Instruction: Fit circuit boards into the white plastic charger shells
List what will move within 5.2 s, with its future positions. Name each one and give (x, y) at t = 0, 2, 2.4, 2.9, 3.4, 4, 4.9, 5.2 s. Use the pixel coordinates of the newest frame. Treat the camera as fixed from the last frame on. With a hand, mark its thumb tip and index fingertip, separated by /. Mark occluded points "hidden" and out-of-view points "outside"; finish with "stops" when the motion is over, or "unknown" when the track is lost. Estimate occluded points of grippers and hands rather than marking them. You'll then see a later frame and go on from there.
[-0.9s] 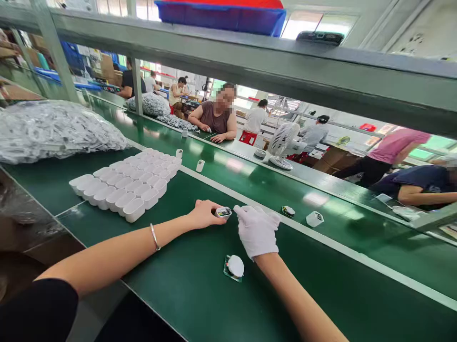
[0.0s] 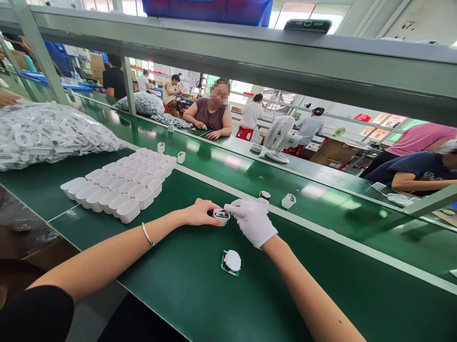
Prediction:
white plastic charger shell: (221, 217) (308, 191) (194, 157) stops
white plastic charger shell: hidden hidden hidden (195, 213) (213, 202) (216, 208) (219, 204) (220, 209)
green circuit board with white disc: (265, 195) (265, 195) (265, 195) (212, 171) (230, 215) (229, 215) (235, 220) (235, 218)
right hand: (236, 208)/(227, 214) (288, 203)/(283, 190) (217, 177)/(222, 165) (212, 171)/(212, 169) (241, 228)/(234, 207) (226, 219)/(233, 208) (234, 221)/(239, 210) (236, 222)/(240, 215)

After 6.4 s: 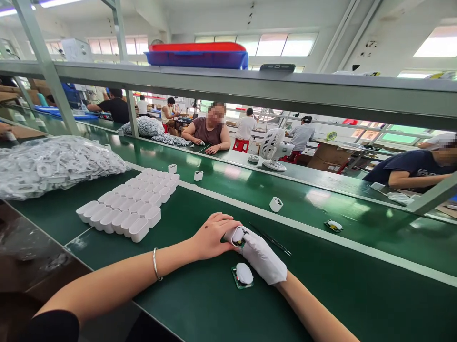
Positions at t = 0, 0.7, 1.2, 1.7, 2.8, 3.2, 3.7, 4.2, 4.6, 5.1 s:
white plastic charger shell: (233, 237) (228, 227) (225, 228) (224, 233) (229, 233) (229, 236) (232, 236) stops
green circuit board with white disc: (239, 236) (227, 224) (228, 225) (230, 230) (230, 232) stops
black tweezers: (271, 239) (259, 230) (262, 225) (246, 226) (263, 229) (254, 228) (258, 227) (258, 228) (253, 228) (257, 233)
left hand: (236, 246)/(242, 225) (223, 234)/(230, 216) (228, 223)/(232, 223) (232, 243)/(235, 225) (233, 246)/(236, 238) stops
right hand: (241, 230)/(230, 224) (262, 232)/(265, 229) (262, 227)/(259, 221) (255, 221)/(253, 219) (257, 221)/(259, 223) (248, 220)/(250, 222) stops

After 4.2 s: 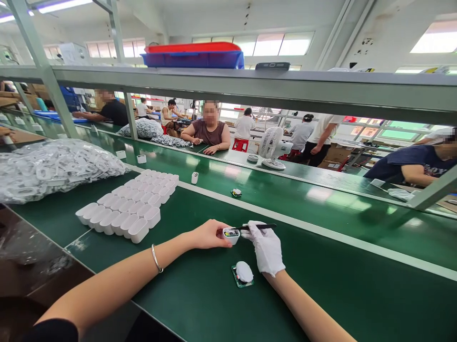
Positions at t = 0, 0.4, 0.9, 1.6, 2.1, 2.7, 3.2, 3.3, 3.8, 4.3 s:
white plastic charger shell: (231, 236) (232, 237) (232, 237) (218, 236) (244, 197) (229, 186) stops
white plastic charger shell: (138, 231) (138, 231) (138, 231) (138, 231) (138, 231) (138, 231) (138, 231) (138, 231) (178, 232) (218, 234)
green circuit board with white disc: (236, 193) (236, 193) (236, 193) (236, 193) (236, 193) (218, 200) (211, 203) (225, 219) (243, 235) (243, 235)
black tweezers: (257, 226) (252, 227) (257, 231) (264, 237) stops
left hand: (233, 246)/(236, 240) (233, 246)/(235, 241) (233, 247)/(236, 240) (203, 215)/(214, 204) (176, 199)/(176, 195) (167, 204)/(171, 195) (180, 207)/(182, 204) (187, 210)/(187, 209) (152, 220)/(147, 219) (225, 239)/(220, 230)

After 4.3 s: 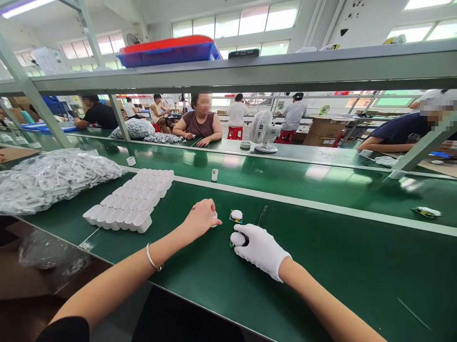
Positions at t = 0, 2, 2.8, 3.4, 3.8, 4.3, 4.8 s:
white plastic charger shell: (214, 218) (221, 225) (229, 232) (234, 237) (235, 237) (233, 241) (232, 239)
green circuit board with white disc: (238, 239) (227, 227) (230, 232) (237, 237) (236, 237) (234, 241) (232, 240)
left hand: (219, 220)/(214, 214) (232, 223)/(234, 204) (241, 247)/(240, 229) (237, 233)/(244, 224) (243, 251)/(237, 215) (240, 255)/(240, 240) (240, 257)/(237, 240)
right hand: (241, 247)/(237, 241) (229, 232)/(229, 212) (255, 207)/(264, 218) (252, 212)/(256, 212) (242, 211)/(250, 223) (245, 211)/(253, 227) (239, 212)/(247, 226)

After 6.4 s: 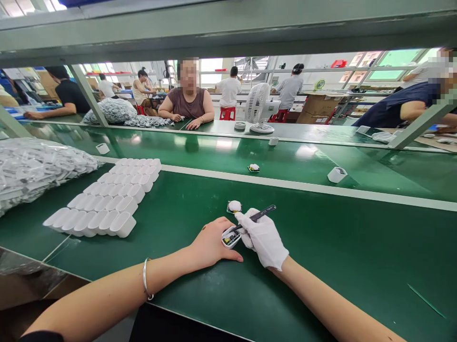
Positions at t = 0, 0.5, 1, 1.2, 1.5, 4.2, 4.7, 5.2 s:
green circuit board with white disc: (253, 168) (253, 168) (253, 168) (253, 168) (253, 168) (253, 168) (223, 162) (200, 157)
black tweezers: (255, 218) (257, 215) (257, 215) (254, 217) (256, 215) (282, 229) stops
left hand: (244, 261)/(237, 239) (243, 261)/(236, 239) (244, 261)/(237, 240) (244, 261)/(236, 238) (244, 261)/(237, 238) (189, 166)/(183, 160) (177, 154)/(170, 151) (203, 165)/(198, 158)
right hand: (236, 208)/(249, 220) (238, 209)/(251, 219) (237, 207)/(252, 220) (234, 208)/(248, 220) (234, 207)/(249, 219) (225, 240)/(221, 249) unknown

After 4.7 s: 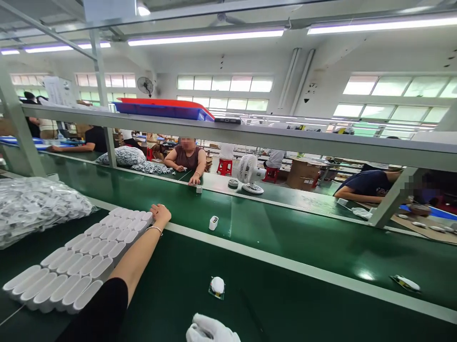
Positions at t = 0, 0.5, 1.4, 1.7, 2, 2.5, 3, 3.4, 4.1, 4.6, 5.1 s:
white plastic charger shell: hidden hidden (94, 293) (94, 293) (94, 293) (94, 293) (94, 293) (135, 293) (202, 294) (199, 309) (195, 321)
green circuit board with white disc: (217, 287) (217, 287) (217, 287) (217, 287) (217, 287) (217, 287) (217, 293) (217, 294) (221, 296) (223, 299) (207, 301)
green circuit board with white disc: (198, 232) (189, 223) (203, 266) (202, 270) stops
left hand: (169, 209)/(164, 205) (191, 227)/(188, 218) (192, 269)/(199, 261) (194, 252)/(196, 254) (198, 251)/(195, 255) (192, 245)/(194, 252) (149, 280)/(151, 268) (87, 297)/(96, 292) (196, 300)/(207, 272) (198, 303)/(206, 277) (192, 309)/(207, 282)

